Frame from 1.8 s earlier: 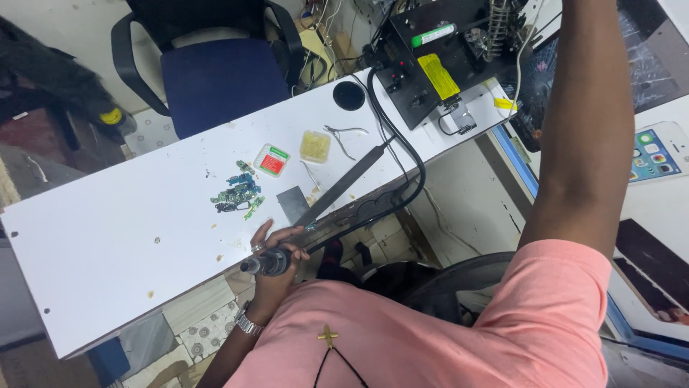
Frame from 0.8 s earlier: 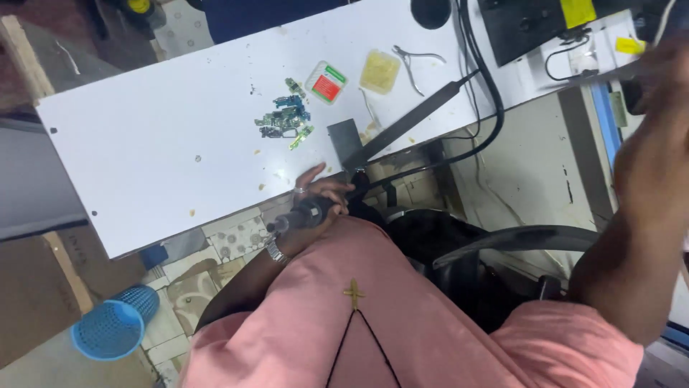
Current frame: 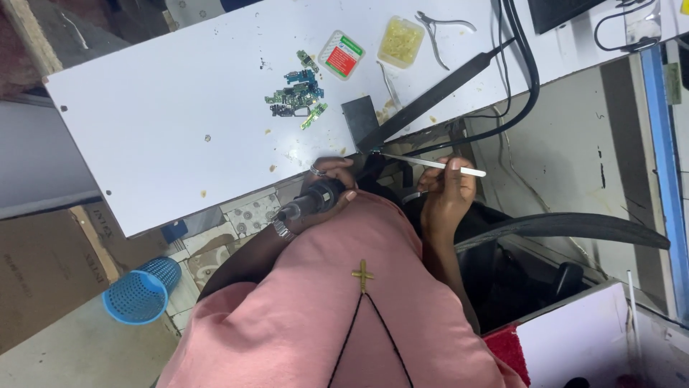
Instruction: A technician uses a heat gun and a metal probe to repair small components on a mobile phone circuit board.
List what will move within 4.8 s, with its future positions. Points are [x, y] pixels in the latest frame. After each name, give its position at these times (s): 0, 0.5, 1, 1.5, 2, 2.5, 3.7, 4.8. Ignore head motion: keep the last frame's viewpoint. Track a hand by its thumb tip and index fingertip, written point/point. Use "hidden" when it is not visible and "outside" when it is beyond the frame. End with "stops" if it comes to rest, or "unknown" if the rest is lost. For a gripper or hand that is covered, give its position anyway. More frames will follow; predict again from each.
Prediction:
black heat gun with metal nozzle: [310, 203] [312, 200] [314, 203] [314, 203] [308, 208] [283, 227] [289, 224] [263, 164]
straight metal tweezers (probe): [436, 165] [432, 164] [433, 167] [436, 176] [435, 183] [333, 155] [299, 83] [390, 139]
small blue circuit board: [376, 151] [375, 152] [374, 154] [374, 160] [370, 170] [254, 163] [202, 157] [202, 157]
left hand: [354, 193]/[352, 162] [355, 190]/[348, 150] [353, 188]/[331, 146] [354, 189]/[330, 145] [346, 195]/[325, 150] [326, 221]/[326, 213] [324, 216]/[317, 194] [328, 168]/[308, 137]
right hand: [458, 162]/[445, 163] [453, 161]/[440, 161] [452, 163]/[442, 163] [456, 171]/[446, 173] [456, 177]/[445, 179] [344, 145]/[335, 150] [300, 99]/[295, 79] [354, 146]/[352, 147]

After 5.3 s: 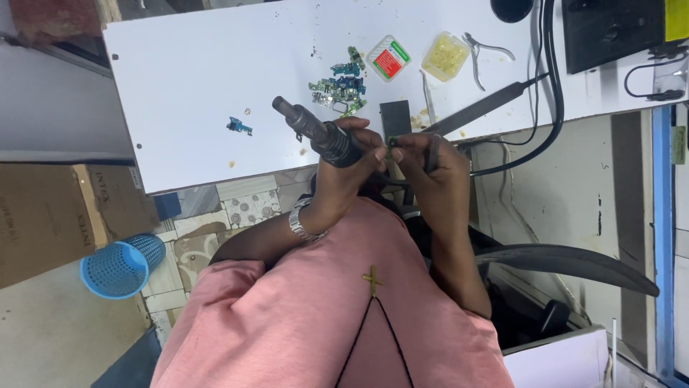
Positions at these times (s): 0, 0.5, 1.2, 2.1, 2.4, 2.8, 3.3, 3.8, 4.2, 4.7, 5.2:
black heat gun with metal nozzle: [321, 135] [334, 142] [349, 112] [302, 177] [324, 167] [359, 167] [348, 153] [342, 137] [363, 146] [376, 160] [309, 160]
straight metal tweezers (probe): [433, 154] [421, 165] [459, 150] [270, 77] [380, 155] [453, 184] [452, 164] [437, 166] [451, 178] [450, 171] [398, 160]
small green circuit board: [391, 149] [393, 153] [408, 143] [365, 186] [367, 173] [410, 183] [412, 156] [395, 163] [418, 167] [415, 170] [364, 170]
left hand: [383, 148]/[367, 122] [389, 153]/[373, 127] [400, 146]/[393, 125] [362, 186]/[346, 169] [371, 179]/[353, 157] [408, 184]/[395, 157] [391, 172]/[385, 144] [383, 155]/[372, 132] [394, 167]/[373, 131] [396, 175]/[379, 135] [362, 174]/[342, 145]
right hand: [396, 149]/[401, 143] [405, 146]/[405, 144] [438, 127]/[439, 124] [262, 96]/[277, 105] [366, 169]/[367, 163] [421, 183]/[419, 178] [424, 160]/[425, 153] [411, 163]/[408, 159] [434, 166]/[433, 157] [432, 169]/[426, 158] [373, 160]/[365, 157]

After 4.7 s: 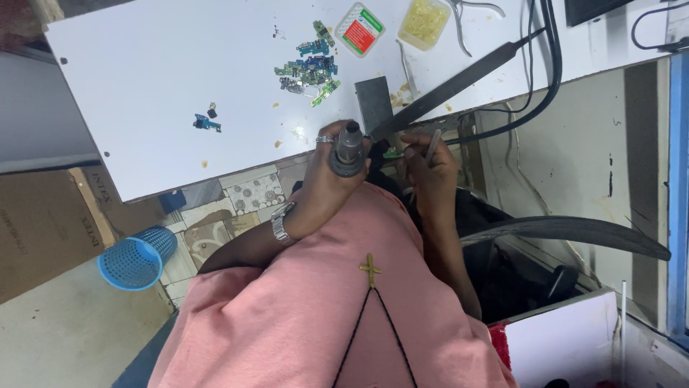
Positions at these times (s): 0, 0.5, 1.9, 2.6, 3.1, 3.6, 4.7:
black heat gun with metal nozzle: [348, 150] [278, 157] [320, 176] [360, 152] [398, 157] [397, 184] [406, 161]
straight metal tweezers (probe): [431, 152] [366, 150] [496, 115] [450, 176] [448, 221] [482, 234] [409, 210]
small green circuit board: [393, 154] [334, 163] [378, 178] [404, 167] [432, 194] [415, 225] [422, 217]
left hand: [370, 163]/[347, 121] [333, 167]/[310, 136] [372, 179]/[358, 144] [397, 168]/[388, 136] [428, 188]/[431, 153] [415, 220]/[437, 188] [421, 208]/[428, 194]
right hand: [411, 151]/[404, 140] [340, 152]/[330, 151] [491, 99]/[487, 93] [432, 156]/[434, 146] [436, 199]/[438, 193] [492, 246]/[485, 197] outside

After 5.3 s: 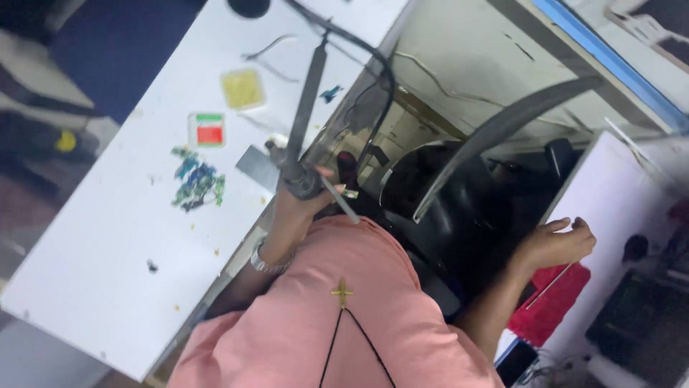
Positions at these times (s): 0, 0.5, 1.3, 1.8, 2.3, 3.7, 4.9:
black heat gun with metal nozzle: [295, 172] [267, 199] [289, 195] [316, 168] [288, 163] [251, 216] [286, 168]
straight metal tweezers (probe): [338, 198] [305, 223] [275, 196] [291, 177] [280, 172] [268, 206] [277, 180]
small green circuit board: [350, 194] [332, 180] [308, 160] [309, 158] [311, 155] hidden hidden
red-handled screwdriver: [558, 277] [502, 274] stops
left hand: [343, 187]/[330, 176] [314, 205]/[303, 188] [288, 189]/[261, 194] [286, 180]/[279, 174] [289, 174]/[266, 172] [288, 190]/[248, 199] [284, 179]/[266, 176]
right hand: [571, 220]/[578, 221] [320, 210]/[314, 196] [327, 156]/[322, 152] [342, 161]/[342, 152] [317, 152]/[326, 145] [318, 196]/[311, 171] [309, 156]/[302, 142]

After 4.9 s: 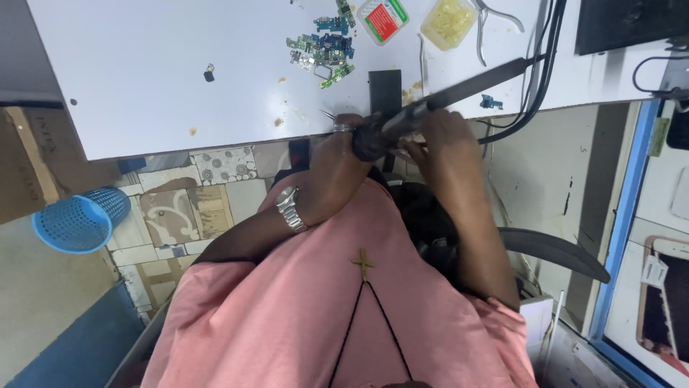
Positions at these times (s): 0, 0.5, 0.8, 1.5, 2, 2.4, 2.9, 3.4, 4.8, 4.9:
black heat gun with metal nozzle: [385, 133] [395, 134] [389, 132] [376, 113] [379, 103] [377, 99] [383, 119] [392, 137] [385, 136] [385, 136]
straight metal tweezers (probe): [368, 134] [372, 135] [371, 137] [368, 129] [370, 120] [366, 116] [367, 129] [372, 136] [366, 139] [365, 140]
left hand: [376, 140]/[361, 121] [383, 135]/[370, 120] [384, 138]/[363, 123] [376, 135]/[351, 115] [375, 128]/[352, 107] [375, 124]/[349, 102] [373, 135]/[354, 113] [385, 136]/[370, 125] [379, 141]/[360, 128] [378, 143]/[360, 129]
right hand: [406, 139]/[416, 125] [418, 132]/[422, 136] [413, 155]/[414, 144] [391, 138]/[409, 127] [383, 136]/[409, 128] [383, 144]/[417, 134] [413, 159]/[456, 126] [401, 140]/[447, 125] [409, 143]/[408, 146] [404, 144]/[406, 149]

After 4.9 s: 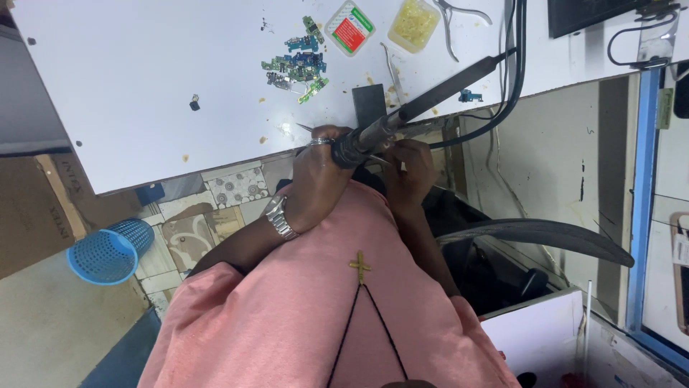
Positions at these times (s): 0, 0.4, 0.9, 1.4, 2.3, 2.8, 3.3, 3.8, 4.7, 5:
black heat gun with metal nozzle: [365, 140] [367, 143] [368, 143] [367, 141] [369, 143] [370, 142] [374, 140] [369, 143] [307, 194] [305, 185]
straight metal tweezers (probe): [347, 147] [350, 148] [351, 149] [348, 145] [350, 147] [350, 143] [350, 142] [350, 145] [318, 175] [319, 173]
curved metal tweezers: [392, 69] [392, 69] [392, 69] [392, 69] [392, 69] [392, 69] [392, 69] [392, 69] [388, 48] [477, 11]
left hand: [359, 148]/[340, 136] [359, 151]/[344, 135] [359, 149]/[343, 136] [363, 147]/[343, 136] [363, 147]/[345, 135] [363, 146]/[345, 134] [363, 147]/[348, 130] [366, 149]/[345, 133] [329, 195]/[322, 163] [342, 181]/[318, 158]
right hand: [388, 146]/[390, 151] [386, 148]/[389, 146] [382, 151]/[388, 146] [383, 153]/[387, 146] [386, 153]/[391, 153] [392, 148]/[396, 148] [386, 144]/[391, 148] [407, 145]/[392, 154] [390, 62]/[396, 66] [467, 32]/[480, 24]

